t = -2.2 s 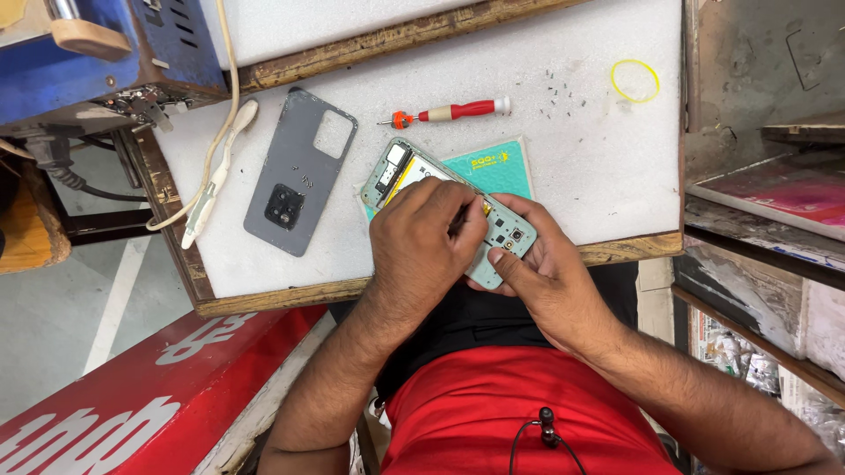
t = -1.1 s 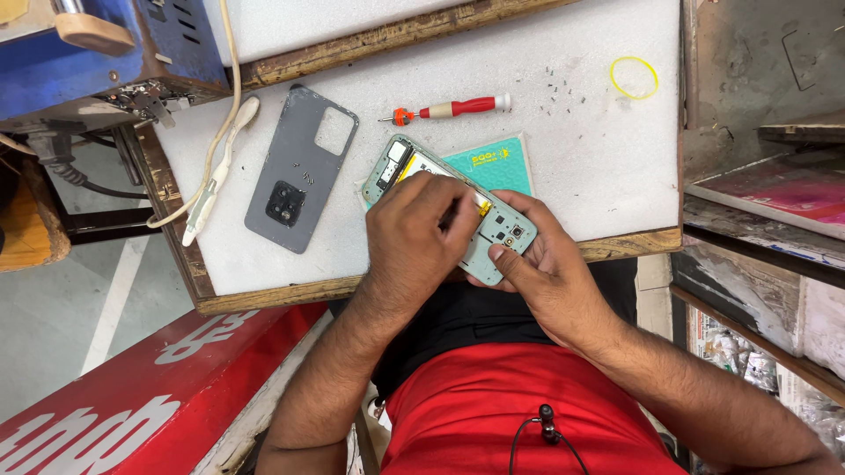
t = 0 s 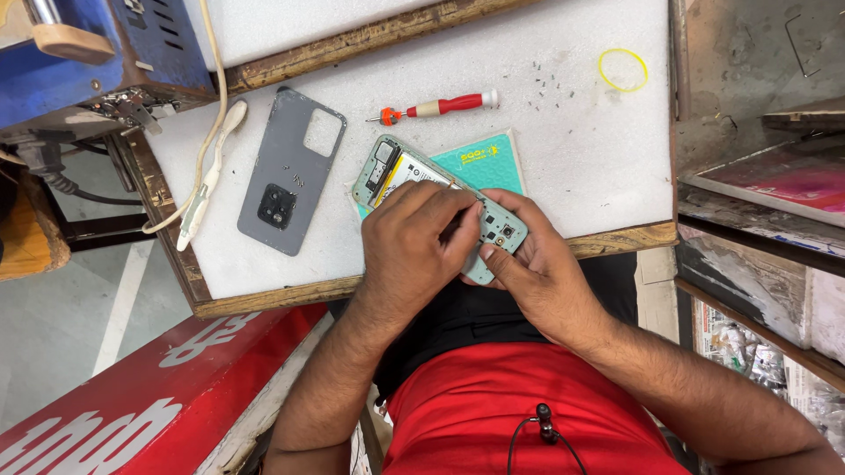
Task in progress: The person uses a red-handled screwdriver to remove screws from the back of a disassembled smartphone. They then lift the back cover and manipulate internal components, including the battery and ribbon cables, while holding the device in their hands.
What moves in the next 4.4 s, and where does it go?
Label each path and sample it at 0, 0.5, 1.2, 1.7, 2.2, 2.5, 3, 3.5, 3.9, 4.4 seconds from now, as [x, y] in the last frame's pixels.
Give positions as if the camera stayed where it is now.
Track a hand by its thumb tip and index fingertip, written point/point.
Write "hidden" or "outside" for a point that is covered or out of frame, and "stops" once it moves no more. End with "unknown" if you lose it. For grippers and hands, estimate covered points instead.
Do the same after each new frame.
opened smartphone with exposed battery: [441, 207] [442, 212] [445, 214] [440, 211] [439, 209] [441, 211] [449, 217] stops
left hand: [476, 208]/[469, 199] [450, 188]/[443, 190] [417, 186]/[420, 170] [431, 222]/[444, 202] [438, 222]/[444, 199] [429, 219]/[439, 203] [453, 190]/[454, 167] [442, 191]/[452, 165] [451, 199]/[458, 172] [453, 185]/[452, 164]

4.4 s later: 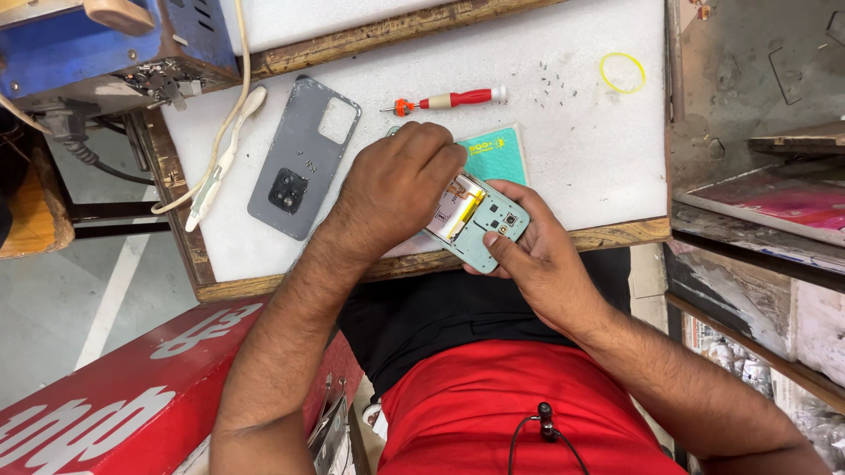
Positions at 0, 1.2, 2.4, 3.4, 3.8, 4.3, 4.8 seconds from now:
opened smartphone with exposed battery: [453, 207] [417, 192] [437, 191] stops
left hand: [455, 171]/[457, 149] [373, 247]/[336, 182] [451, 210]/[415, 157] stops
right hand: [487, 237]/[486, 186] [465, 263]/[474, 198] [479, 209]/[464, 147] [480, 188]/[462, 157] [483, 179]/[466, 156] [480, 192]/[461, 164] [478, 208]/[458, 170]

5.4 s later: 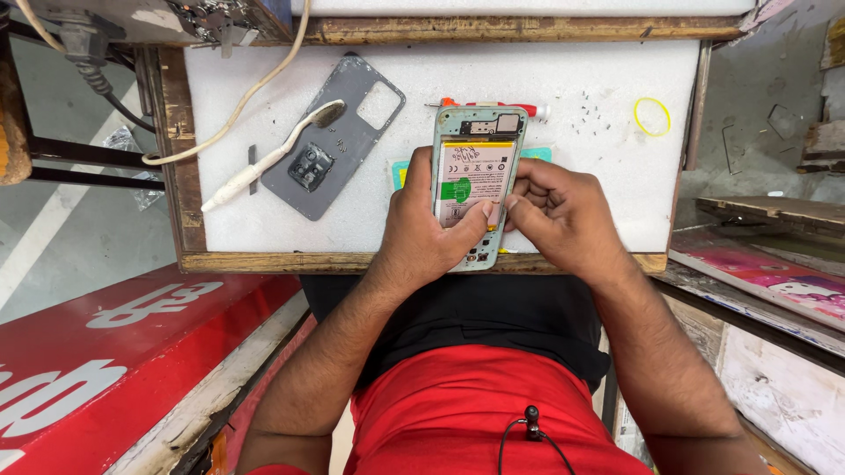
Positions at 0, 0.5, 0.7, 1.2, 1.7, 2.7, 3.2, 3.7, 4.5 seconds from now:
right hand: [508, 198]/[496, 169] [511, 196]/[498, 175] [519, 179]/[502, 177] [520, 174]/[505, 185] [521, 203]/[501, 174] [535, 181]/[505, 180] [531, 205]/[524, 199] [834, 168]/[807, 150] [514, 179]/[501, 155]

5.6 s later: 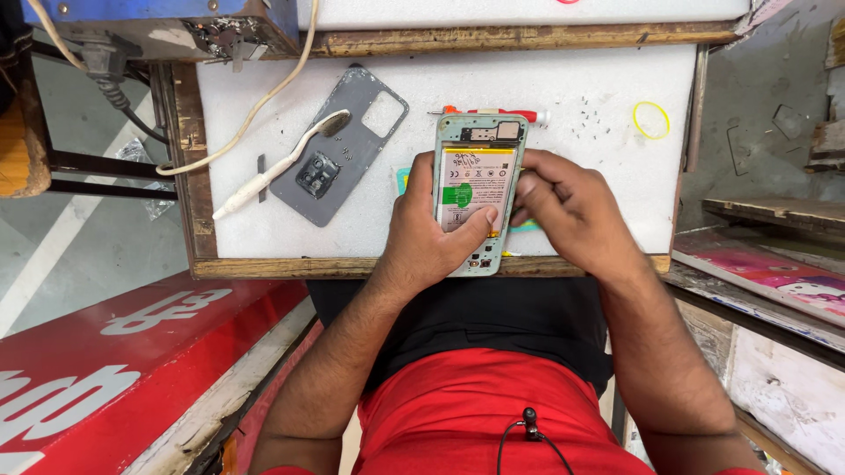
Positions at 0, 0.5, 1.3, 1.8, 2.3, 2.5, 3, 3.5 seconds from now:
right hand: [521, 183]/[504, 161] [513, 186]/[500, 162] [523, 160]/[507, 173] [523, 171]/[522, 109] [525, 168]/[519, 111] [527, 148]/[521, 110] [525, 140]/[515, 112] [526, 139]/[514, 112]

